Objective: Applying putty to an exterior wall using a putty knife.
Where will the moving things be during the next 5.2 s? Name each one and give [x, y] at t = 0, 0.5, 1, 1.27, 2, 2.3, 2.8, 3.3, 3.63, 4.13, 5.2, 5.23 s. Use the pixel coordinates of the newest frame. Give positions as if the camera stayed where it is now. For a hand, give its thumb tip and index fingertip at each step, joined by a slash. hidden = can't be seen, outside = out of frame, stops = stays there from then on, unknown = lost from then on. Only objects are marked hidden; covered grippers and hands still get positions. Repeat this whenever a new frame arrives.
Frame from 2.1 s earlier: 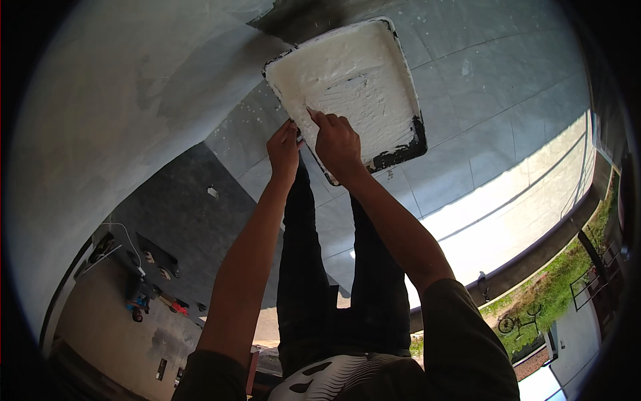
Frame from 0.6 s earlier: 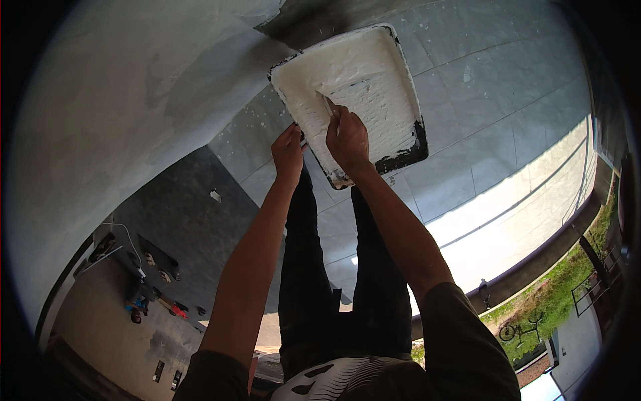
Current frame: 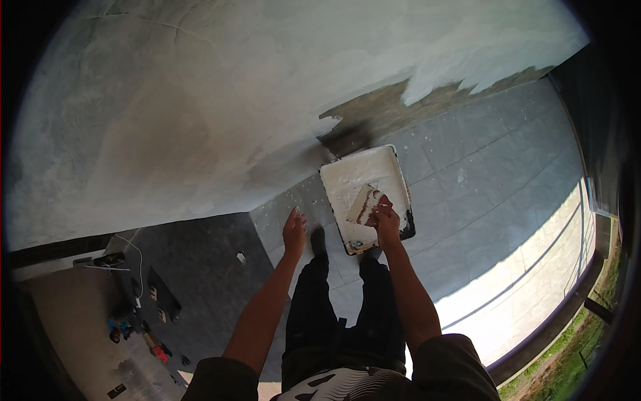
red putty knife: [369, 207] [388, 202] [393, 197] [406, 200] [61, 112] hidden [43, 195] hidden [89, 203] hidden [25, 178] [40, 188]
left hand: [297, 215]/[294, 208] [245, 260]/[243, 253] [233, 257]/[230, 249] [216, 259]/[213, 251] [73, 224]/[63, 213] unknown
right hand: [373, 208]/[374, 204] [392, 210]/[394, 203] [395, 202]/[398, 196] [403, 207]/[405, 203] [69, 139]/[70, 109] unknown

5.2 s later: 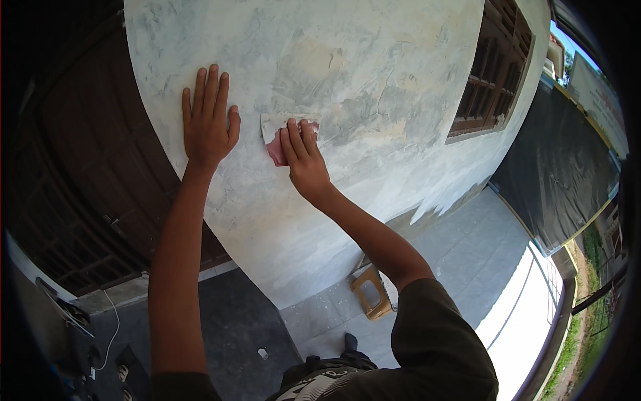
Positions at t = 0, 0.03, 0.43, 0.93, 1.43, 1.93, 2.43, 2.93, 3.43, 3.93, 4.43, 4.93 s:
red putty knife: [283, 136] [280, 158] [337, 146] [305, 85] [327, 109] [278, 226] [343, 43] [293, 126] [325, 170] [257, 227] [328, 149] [270, 160]
right hand: [299, 147]/[290, 120] [298, 167]/[288, 142] [344, 161]/[342, 145] [323, 103]/[310, 79] [330, 142]/[326, 116] [296, 230]/[281, 216] [355, 63]/[348, 40] [303, 149]/[295, 121] [319, 184]/[318, 176] [270, 233]/[258, 215] [332, 158]/[333, 142] [282, 177]/[275, 155]

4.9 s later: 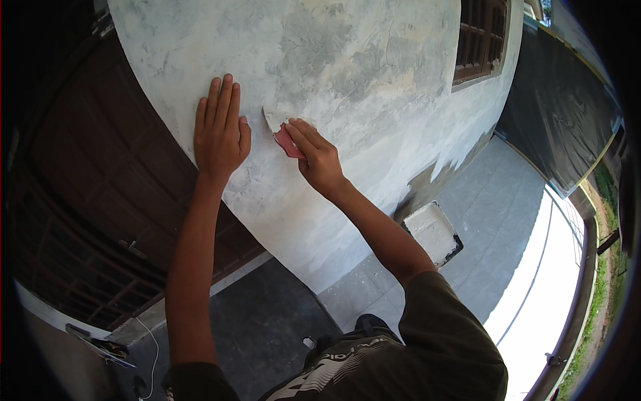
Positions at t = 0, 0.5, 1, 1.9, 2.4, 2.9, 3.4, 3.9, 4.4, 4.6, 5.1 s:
red putty knife: [284, 131] [300, 84] [319, 173] [296, 142] [297, 112] [348, 202] [338, 55] [328, 162] [321, 110] [343, 199] [340, 76]
right hand: [300, 147]/[289, 124] [306, 108]/[300, 77] [326, 186]/[322, 168] [311, 148]/[297, 131] [310, 130]/[297, 107] [354, 204]/[346, 201] [354, 81]/[343, 55] [348, 167]/[329, 152] [335, 132]/[318, 113] [358, 202]/[341, 192] [358, 97]/[345, 73]

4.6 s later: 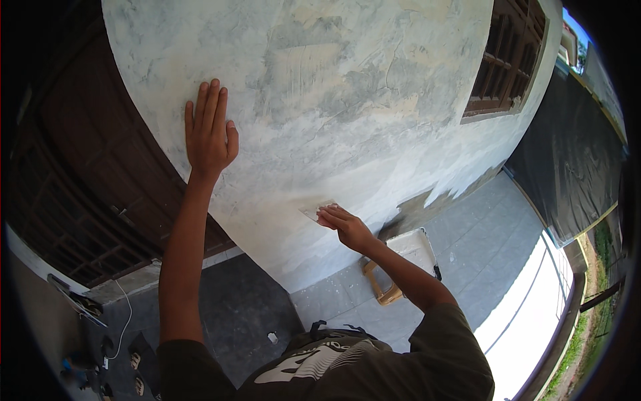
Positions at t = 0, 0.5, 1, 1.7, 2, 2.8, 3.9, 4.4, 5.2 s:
red putty knife: [320, 214] [329, 93] [307, 181] [314, 233] [322, 194] [303, 127] [331, 134] [300, 149] [281, 240]
right hand: [335, 219]/[319, 207] [345, 119]/[333, 92] [324, 188]/[308, 172] [328, 237]/[309, 228] [336, 206]/[325, 193] [319, 145]/[306, 123] [340, 159]/[337, 135] [313, 168]/[302, 145] [295, 248]/[281, 234]

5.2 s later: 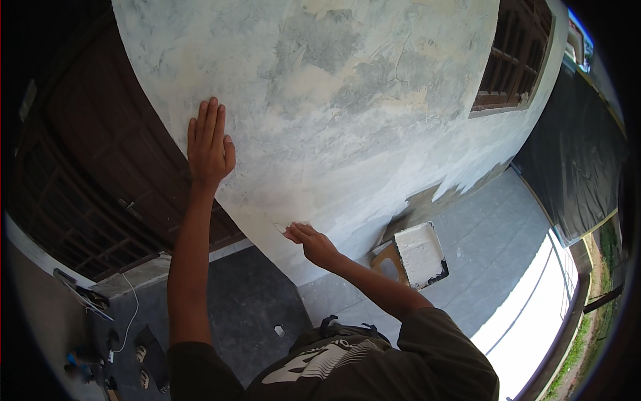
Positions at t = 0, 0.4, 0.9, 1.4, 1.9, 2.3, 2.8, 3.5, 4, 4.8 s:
red putty knife: [290, 231] [331, 134] [306, 134] [305, 90] [310, 222] [325, 81] [289, 200] [287, 235] [322, 143] [311, 156]
right hand: [304, 239]/[290, 225] [339, 157]/[335, 139] [319, 154]/[304, 132] [307, 121]/[301, 90] [320, 234]/[314, 223] [336, 110]/[331, 81] [303, 207]/[294, 193] [300, 244]/[287, 230] [328, 160]/[329, 145] [322, 167]/[317, 154]

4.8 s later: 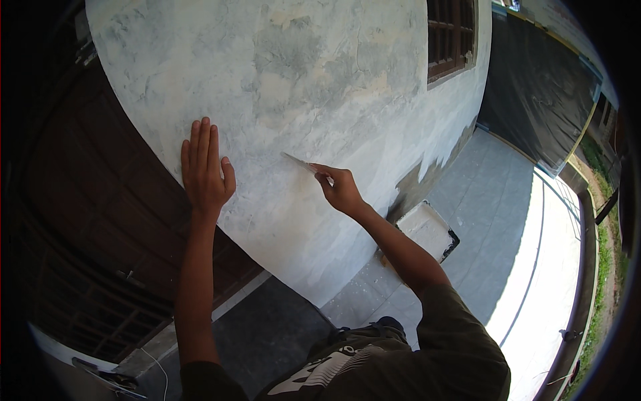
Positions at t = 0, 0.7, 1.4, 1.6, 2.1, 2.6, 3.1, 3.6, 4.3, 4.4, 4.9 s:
red putty knife: [304, 164] [307, 240] [285, 75] [299, 168] [276, 99] [312, 201] [280, 106] [298, 93] [310, 190] [313, 167] [278, 128]
left hand: [220, 157]/[212, 125] [223, 158]/[216, 125] [225, 138]/[218, 105] [220, 142]/[214, 109] stops
right hand: [318, 172]/[310, 160] [323, 248]/[308, 238] [299, 90]/[286, 67] [312, 182]/[296, 166] [290, 121]/[275, 96] [327, 208]/[316, 199] [294, 128]/[277, 103] [311, 121]/[302, 92] [323, 204]/[315, 192] [325, 181]/[317, 166] [291, 149]/[280, 123]

